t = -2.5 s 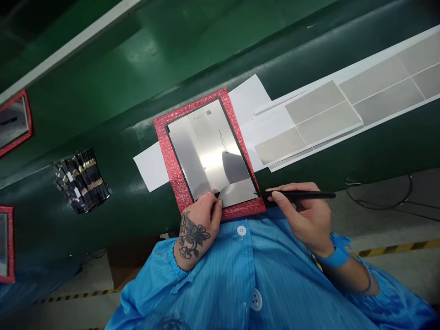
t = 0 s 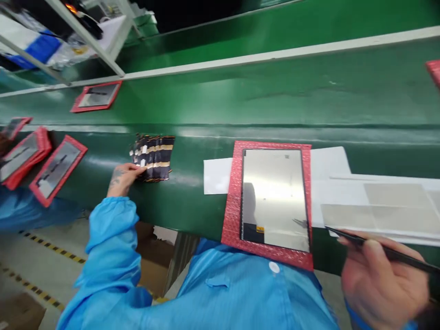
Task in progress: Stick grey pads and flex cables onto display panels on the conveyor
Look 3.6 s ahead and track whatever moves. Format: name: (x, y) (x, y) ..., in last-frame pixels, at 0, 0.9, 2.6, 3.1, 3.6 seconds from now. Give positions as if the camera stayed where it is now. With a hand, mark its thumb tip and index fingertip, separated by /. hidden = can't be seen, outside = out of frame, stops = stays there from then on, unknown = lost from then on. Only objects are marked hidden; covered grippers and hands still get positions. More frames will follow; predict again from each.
black tweezers: hidden (424, 270) (272, 220) stops
black flex cable: hidden (98, 132) (279, 191) (279, 195) (275, 193)
left hand: (147, 167)/(140, 170) (131, 150)/(128, 159) (253, 236)/(262, 233) (254, 236)/(263, 235) (258, 239)/(265, 232)

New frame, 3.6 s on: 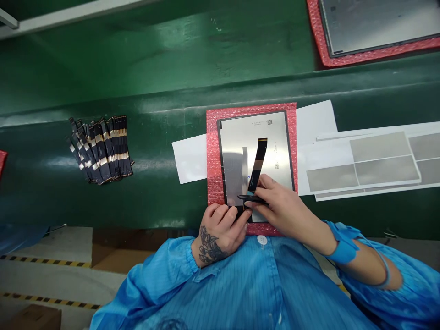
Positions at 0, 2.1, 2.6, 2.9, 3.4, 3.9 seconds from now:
black tweezers: (253, 199) hidden hidden hidden (372, 115) (278, 248)
display panel on red bubble wrap: (378, 24) hidden hidden hidden (269, 96) (245, 169)
black flex cable: (258, 164) (114, 41) stops
empty white backing sheet: (190, 159) (227, 132) (151, 255) (116, 234) hidden hidden
white sheet with grey pads: (352, 165) (352, 165) (352, 165) (352, 165) (282, 189) (337, 179)
left hand: (244, 220)/(250, 211) (214, 184)/(219, 144) (126, 252)/(133, 257) (129, 226)/(133, 224) (256, 231)/(259, 202) (231, 184)/(230, 175)

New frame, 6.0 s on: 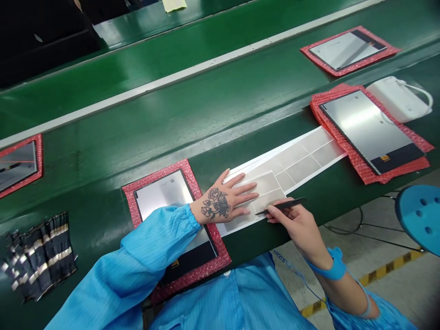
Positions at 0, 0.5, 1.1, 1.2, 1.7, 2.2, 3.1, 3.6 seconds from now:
black tweezers: (280, 206) (308, 311) (238, 277) (237, 278) (237, 248) (241, 250) stops
grey adhesive pad: (239, 216) (220, 279) (187, 276) (186, 280) (198, 253) (200, 251) stops
left hand: (250, 210)/(258, 195) (241, 193)/(261, 193) (155, 283)/(166, 283) (157, 288)/(166, 281) (175, 262)/(174, 272) (180, 261)/(179, 270) (180, 262)/(181, 271) (181, 263)/(183, 270)
right hand: (267, 204)/(269, 206) (269, 297)/(275, 309) (218, 277)/(222, 273) (216, 280)/(221, 276) (220, 250)/(228, 242) (224, 250)/(227, 247) stops

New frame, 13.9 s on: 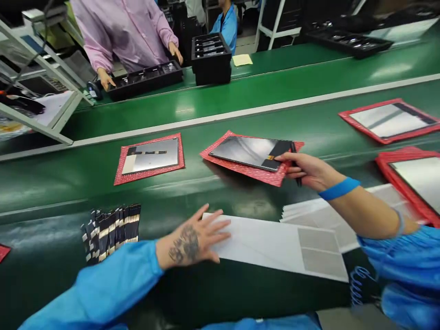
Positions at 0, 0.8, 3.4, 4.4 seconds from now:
black tweezers: hidden (278, 319) hidden (340, 234)
display panel on red bubble wrap: hidden (244, 239) (227, 241) (227, 241)
white sheet with grey pads: (275, 245) (196, 275) (319, 235) (348, 236)
left hand: (218, 246)/(223, 224) (194, 288)/(202, 261) (262, 214)/(278, 211) (296, 265)/(295, 237)

